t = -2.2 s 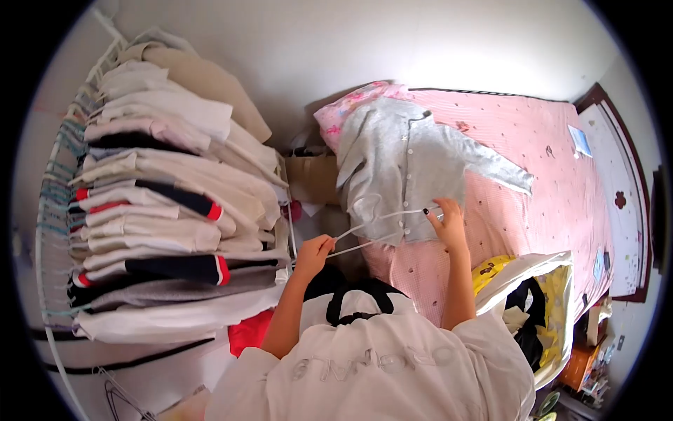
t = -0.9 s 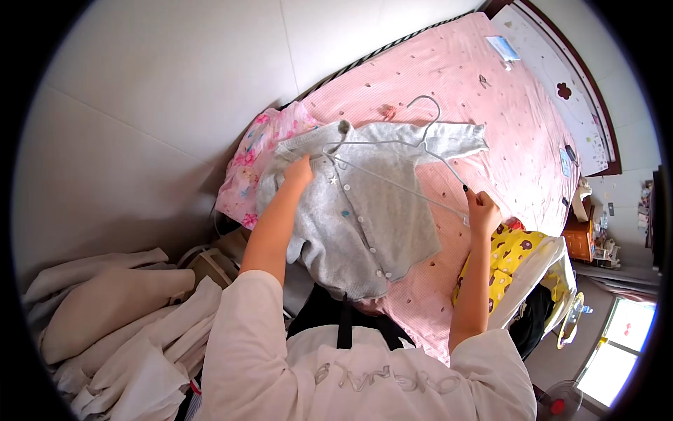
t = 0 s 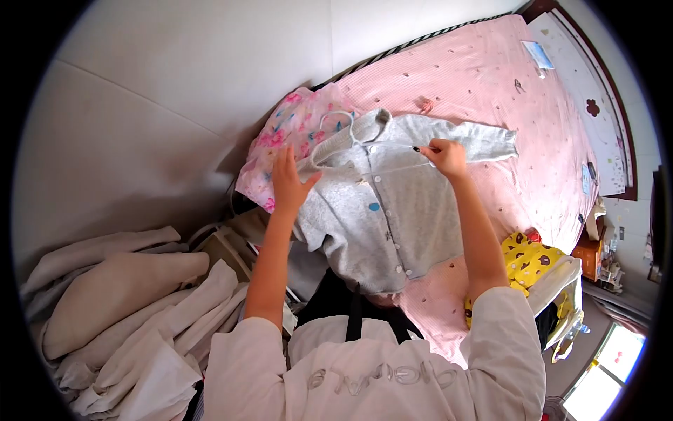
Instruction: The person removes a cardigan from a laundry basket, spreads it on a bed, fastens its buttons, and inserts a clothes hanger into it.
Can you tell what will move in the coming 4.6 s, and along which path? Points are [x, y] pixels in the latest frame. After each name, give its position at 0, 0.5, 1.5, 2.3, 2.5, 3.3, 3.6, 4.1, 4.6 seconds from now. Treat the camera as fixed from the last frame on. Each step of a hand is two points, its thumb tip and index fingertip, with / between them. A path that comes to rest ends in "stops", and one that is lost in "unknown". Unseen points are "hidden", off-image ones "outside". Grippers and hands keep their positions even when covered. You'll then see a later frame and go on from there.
grey buttoned cardigan: [381, 198] [381, 198] [371, 196] [405, 225] [410, 232] [433, 303] [427, 328] outside outside
white wire clothes hanger: [360, 156] [359, 149] [341, 132] [390, 185] [394, 193] [437, 278] [440, 299] [489, 402] [487, 394]
left hand: [312, 166]/[293, 146] [329, 170]/[322, 158] [306, 158]/[300, 157] [344, 212]/[343, 196] [349, 226]/[348, 211] [391, 337]/[396, 333] [399, 380]/[405, 381] outside outside
right hand: [420, 149]/[434, 151] [409, 141]/[421, 143] [418, 137]/[419, 135] [511, 151]/[511, 147] [527, 170]/[527, 163] [520, 289]/[541, 290] [528, 292]/[541, 285] outside/[564, 420] [551, 381]/[560, 381]

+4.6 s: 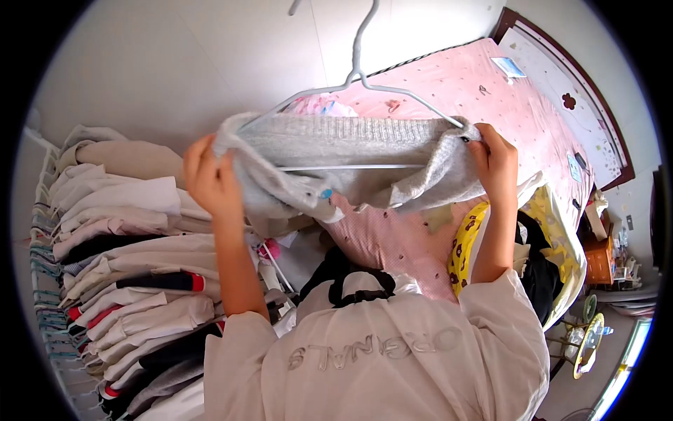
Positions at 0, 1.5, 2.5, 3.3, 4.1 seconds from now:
grey buttoned cardigan: [342, 163] [325, 150] [331, 145] [333, 149] [334, 161]
white wire clothes hanger: [354, 105] [312, 113] [316, 120] stops
left hand: [221, 150]/[215, 134] [284, 125]/[279, 120] [319, 130]/[318, 132] [324, 134]/[325, 133] [328, 138]/[327, 139]
right hand: [469, 141]/[474, 130] [349, 103]/[354, 100] [333, 129]/[336, 130] [332, 132]/[332, 135] [329, 135]/[337, 139]

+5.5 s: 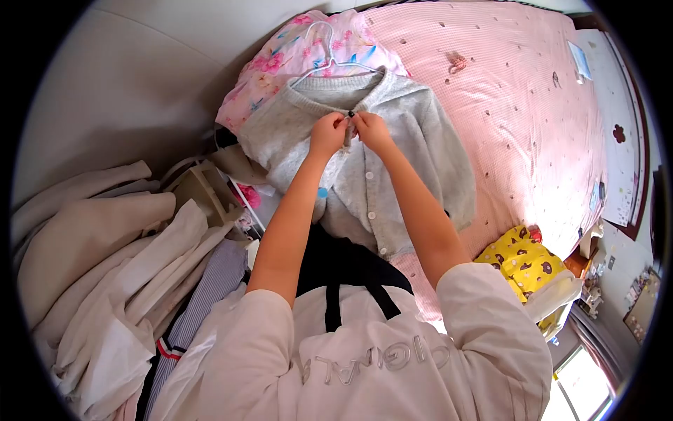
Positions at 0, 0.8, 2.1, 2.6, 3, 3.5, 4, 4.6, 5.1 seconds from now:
left hand: [347, 119]/[345, 123] [348, 155]/[339, 146] [341, 173]/[342, 168] [337, 185]/[329, 177] [350, 187]/[350, 187] [349, 192]/[351, 184] [349, 190]/[343, 179] [355, 197]/[348, 191] [343, 186]/[343, 193]
right hand: [353, 115]/[354, 127] [376, 135]/[377, 130] [360, 172]/[361, 171] [361, 179]/[363, 176] [359, 181]/[361, 179] [359, 191]/[357, 186] stops

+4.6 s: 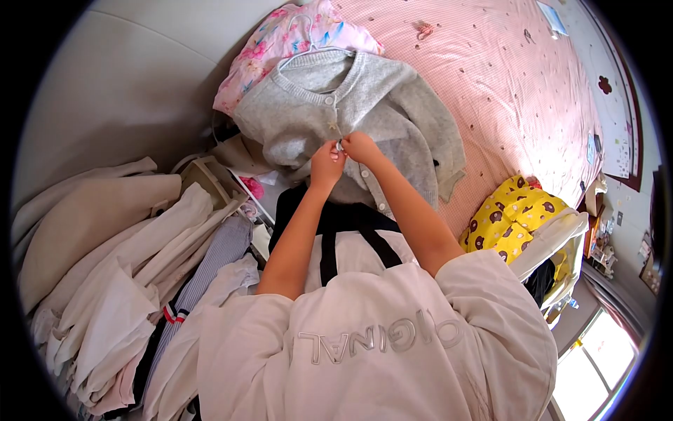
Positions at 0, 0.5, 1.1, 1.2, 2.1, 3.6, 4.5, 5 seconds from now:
left hand: [343, 149]/[336, 145] [332, 144]/[333, 151] [327, 144]/[323, 140] [322, 152]/[312, 143] [328, 169]/[320, 162] [348, 196]/[352, 186] [348, 193]/[344, 188] [352, 197]/[347, 192]
right hand: [342, 141]/[345, 148] [342, 143]/[344, 143] [350, 147]/[350, 144] [360, 157]/[361, 152] [361, 177]/[366, 178] [357, 194]/[357, 192] [348, 190]/[351, 190] [353, 192]/[355, 193]

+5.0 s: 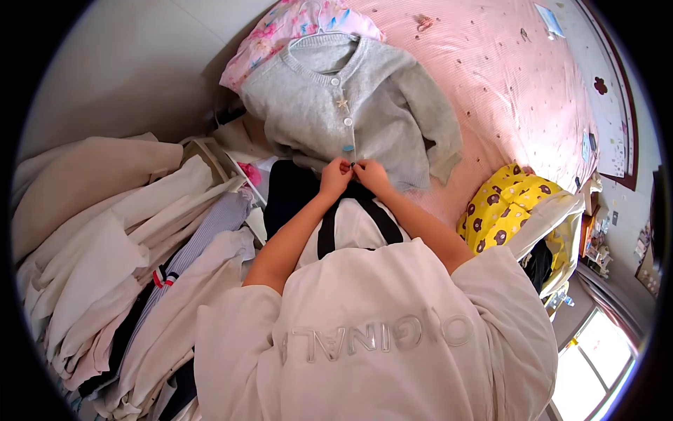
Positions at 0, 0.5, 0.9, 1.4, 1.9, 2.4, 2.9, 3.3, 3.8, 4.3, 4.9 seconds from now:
left hand: [353, 169]/[348, 165] [350, 169]/[344, 171] [349, 165]/[347, 170] [349, 156]/[349, 162] [345, 133]/[345, 137] [339, 153]/[336, 137] [334, 158]/[329, 153] [331, 164]/[335, 169] [331, 164]/[332, 171] [343, 155]/[346, 161] [355, 167]/[357, 159]
right hand: [354, 166]/[356, 168] [354, 162]/[356, 164] [356, 159]/[356, 161] [360, 153]/[363, 153] [362, 170]/[363, 165] [359, 156]/[361, 146] [353, 161]/[358, 152] [353, 158]/[356, 153] [354, 157]/[357, 155] [353, 164]/[352, 163] [362, 169]/[361, 168]

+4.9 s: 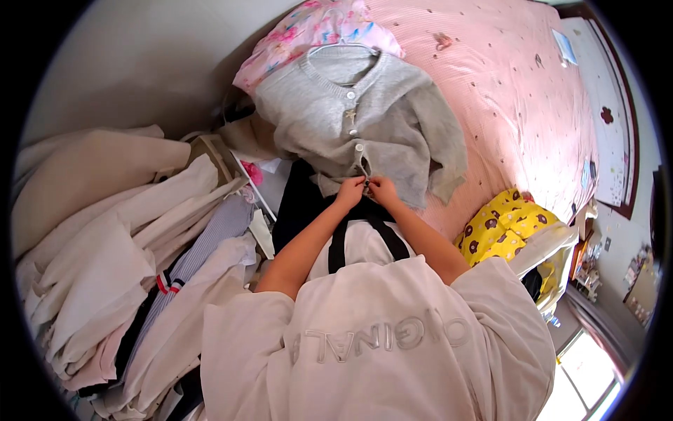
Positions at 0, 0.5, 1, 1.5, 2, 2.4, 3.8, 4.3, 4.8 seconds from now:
left hand: [362, 183]/[364, 175] [355, 184]/[353, 182] [351, 183]/[349, 184] [355, 186]/[349, 187] [357, 185]/[352, 182] [351, 181]/[351, 183] [371, 146]/[372, 150] [365, 165]/[360, 151] [361, 201]/[359, 190]
right hand: [368, 184]/[367, 183] [362, 187]/[358, 188] [359, 184]/[355, 185] [358, 183]/[356, 190] [358, 178]/[358, 184] [355, 180]/[359, 186] [381, 149]/[379, 156] [379, 164]/[379, 159] [374, 195]/[376, 188]

